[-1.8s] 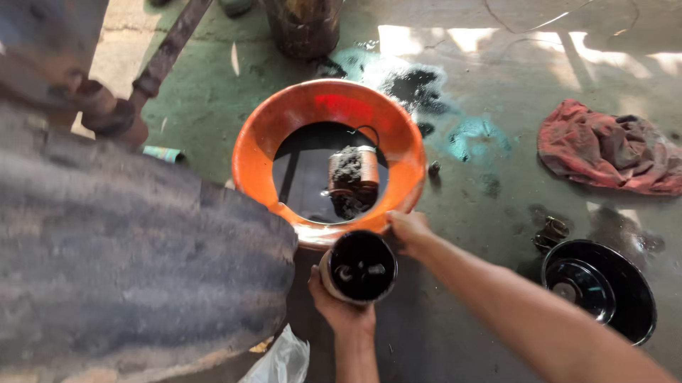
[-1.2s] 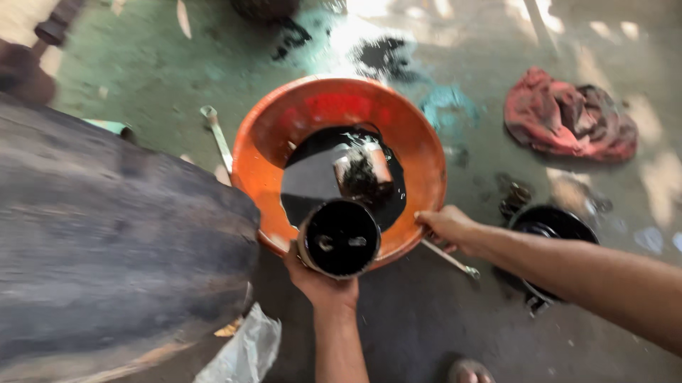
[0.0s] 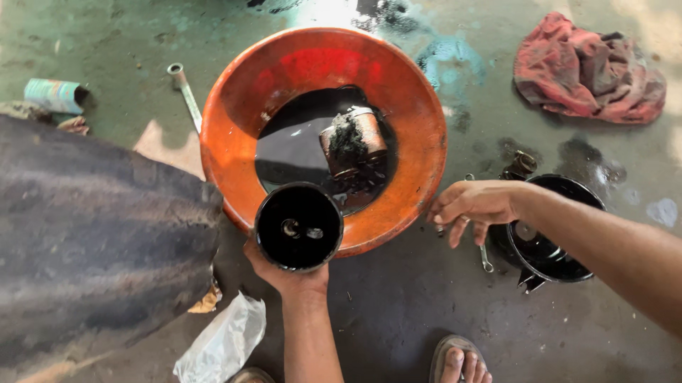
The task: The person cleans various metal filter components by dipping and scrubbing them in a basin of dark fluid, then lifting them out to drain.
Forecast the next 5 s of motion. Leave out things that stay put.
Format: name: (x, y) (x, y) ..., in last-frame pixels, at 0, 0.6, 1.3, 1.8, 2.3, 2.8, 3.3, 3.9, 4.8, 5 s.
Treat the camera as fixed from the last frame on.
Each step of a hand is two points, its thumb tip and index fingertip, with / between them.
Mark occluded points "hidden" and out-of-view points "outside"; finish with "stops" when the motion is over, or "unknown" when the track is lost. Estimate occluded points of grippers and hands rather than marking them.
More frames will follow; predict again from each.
orange plastic basin: (323, 141) (332, 148) (348, 162) stops
cylindrical metal filter housing: (298, 227) (314, 227) (313, 234) (305, 177) (302, 114) (328, 137) (304, 151) (318, 152) (313, 166) (313, 164)
left hand: (249, 233)/(273, 207) (253, 230)/(284, 206) (254, 228)/(293, 196) (238, 193)/(262, 163) (239, 109)/(239, 106) (275, 139)/(273, 135) (267, 145)/(224, 141) (307, 130)/(248, 119) (270, 150)/(258, 149) (269, 152)/(267, 153)
right hand: (438, 221)/(436, 222) (421, 207)/(425, 219) (431, 201)/(454, 206) (382, 165)/(371, 167) (430, 105)/(414, 103) (450, 113)/(433, 116) (396, 95)/(374, 118) (398, 111)/(371, 132) (404, 168)/(402, 158) (405, 163)/(396, 151)

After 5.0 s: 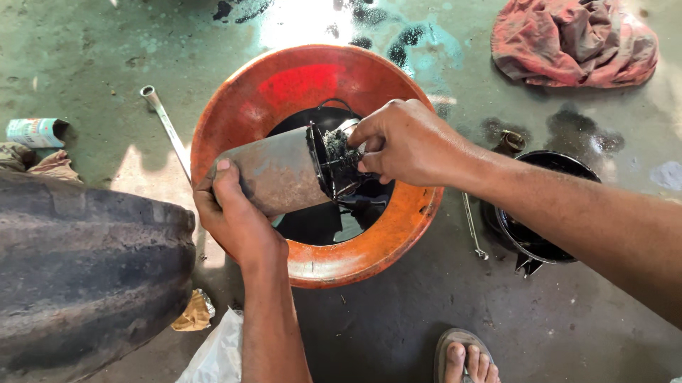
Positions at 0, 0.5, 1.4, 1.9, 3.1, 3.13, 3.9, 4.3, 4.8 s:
cylindrical metal filter housing: (272, 171) (281, 174) (294, 176) (309, 194) (257, 191) (258, 191) (270, 203) (254, 192) (257, 195)
black scrubbing wad: (337, 146) (337, 146) (337, 146) (337, 146) (341, 161) (342, 161) (369, 194) (369, 196) hidden
small dark washer: (357, 152) (457, 107) (466, 141) stops
small coil spring: (341, 166) (353, 162) (349, 165) (468, 125) (451, 141) stops
left hand: (221, 165)/(224, 165) (227, 172)/(236, 174) (239, 174)/(251, 171) (236, 183)/(264, 165) (192, 188)/(203, 170) (191, 190)/(204, 172) (236, 188)/(206, 179) (248, 173)/(178, 166) (261, 180)/(191, 165)
right hand: (364, 160)/(355, 148) (462, 107)/(455, 105) (346, 169)/(344, 162) (467, 133)/(465, 124) (351, 184)/(331, 176) (352, 181)/(332, 175) (380, 200)/(376, 181) (378, 203)/(371, 180) (363, 184)/(356, 177)

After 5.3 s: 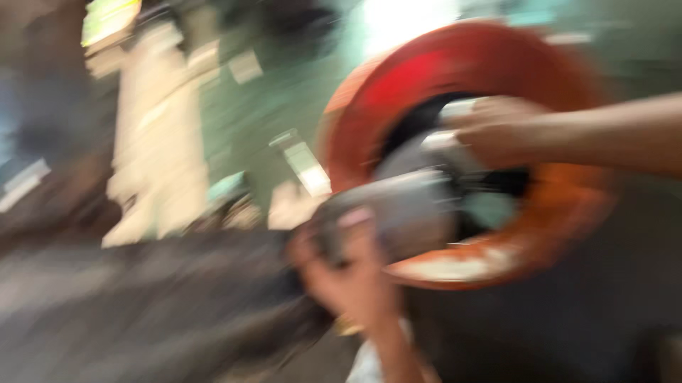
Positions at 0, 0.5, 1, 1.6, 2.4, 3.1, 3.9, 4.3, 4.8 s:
cylindrical metal filter housing: (389, 218) (426, 233) (340, 223) (352, 216) (357, 204) (343, 207) (356, 199) (361, 222) (356, 218)
black scrubbing wad: hidden hidden hidden (425, 200) (422, 147) (242, 225) (361, 145) (415, 207) (410, 216)
left hand: (414, 202)/(378, 194) (392, 226)/(355, 219) (293, 232)/(289, 230) (299, 237)/(316, 212) (330, 222)/(325, 223) (360, 204)/(334, 205) (318, 226)/(333, 206) (312, 240)/(327, 215) (316, 241)/(330, 211)
right hand: (306, 240)/(327, 227) (297, 267)/(309, 246) (433, 212)/(429, 193) (439, 198)/(432, 195) (396, 132)/(403, 133) (245, 232)/(258, 207) (335, 131)/(359, 136) (441, 201)/(409, 190) (425, 204)/(406, 209)

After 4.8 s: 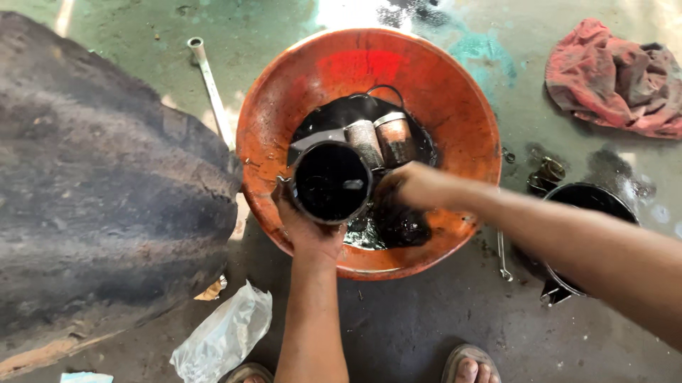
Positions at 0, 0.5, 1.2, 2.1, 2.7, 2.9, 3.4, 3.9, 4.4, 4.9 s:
cylindrical metal filter housing: (330, 182) (355, 171) (361, 176) (349, 166) (341, 179) (341, 174) (348, 175) stops
black scrubbing wad: (396, 204) (395, 104) (334, 138) (412, 163) (407, 195) (409, 199) (392, 209) (386, 209) (443, 117) (357, 97)
left hand: (278, 183)/(306, 162) (311, 182)/(344, 162) (319, 179)/(360, 166) (297, 173)/(333, 155) (294, 186)/(320, 165) (295, 184)/(321, 168) (296, 185)/(323, 162) (297, 189)/(329, 168) (304, 190)/(335, 169) (315, 184)/(359, 169)
right hand: (399, 202)/(376, 198) (363, 123)/(355, 109) (282, 143)/(334, 163) (423, 177)/(406, 173) (408, 201)/(408, 180) (421, 205)/(412, 203) (398, 211)/(381, 196) (406, 217)/(394, 212) (417, 115)/(415, 120) (347, 119)/(356, 88)

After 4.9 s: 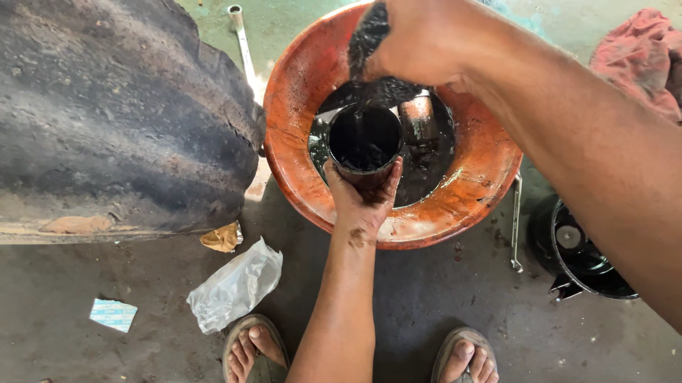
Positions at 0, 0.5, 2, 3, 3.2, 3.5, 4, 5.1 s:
cylindrical metal filter housing: (364, 144) (369, 141) (364, 109) (352, 129) (347, 131) (350, 140) (350, 156) (378, 144)
black scrubbing wad: (375, 59) (344, 72) (485, 120) (410, 179) (394, 188) (391, 194) (416, 179) (418, 53)
left hand: (331, 152)/(375, 142) (334, 149)/(380, 142) (342, 81)/(307, 78) (299, 122)/(316, 114) (285, 131)/(311, 121) (290, 138)/(318, 127) (298, 145)/(329, 133) (325, 146)/(355, 140)
right hand: (363, 79)/(375, 50) (338, 90)/(342, 60) (468, 121)/(466, 119) (406, 194)/(399, 170) (406, 186)/(386, 177) (403, 197)/(388, 184) (410, 176)/(395, 171) (419, 68)/(448, 59)

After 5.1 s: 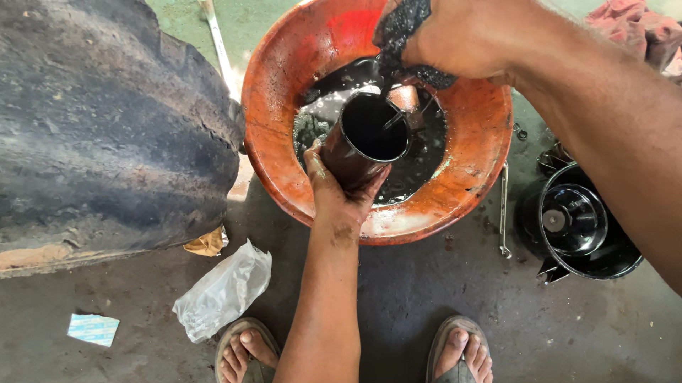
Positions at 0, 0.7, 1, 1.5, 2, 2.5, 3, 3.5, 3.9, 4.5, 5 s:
cylindrical metal filter housing: (365, 138) (366, 139) (356, 135) (367, 139) (373, 107) (370, 149) (361, 152) (351, 121) (340, 119) (342, 132) (344, 141)
black scrubbing wad: (405, 43) (398, 39) (423, 72) (401, 110) (424, 105) (420, 121) (418, 134) (415, 145) (410, 155) (395, 188) (402, 183)
left hand: (310, 143)/(341, 135) (316, 145)/(346, 132) (295, 138)/(326, 128) (310, 133)/(341, 137) (329, 58)/(344, 82) (336, 86)/(344, 105) (335, 106)/(340, 125) (322, 71)/(334, 92) (292, 84)/(307, 95) (288, 107)/(324, 110) (293, 118)/(326, 111)
right hand: (407, 59)/(436, 48) (395, 58)/(378, 38) (434, 81)/(397, 30) (413, 117)/(398, 86) (434, 104)/(414, 92) (391, 176)/(389, 172) (381, 175)/(377, 174) (429, 163)/(424, 149) (426, 147)/(410, 138) (403, 198)/(384, 183) (409, 186)/(386, 180)

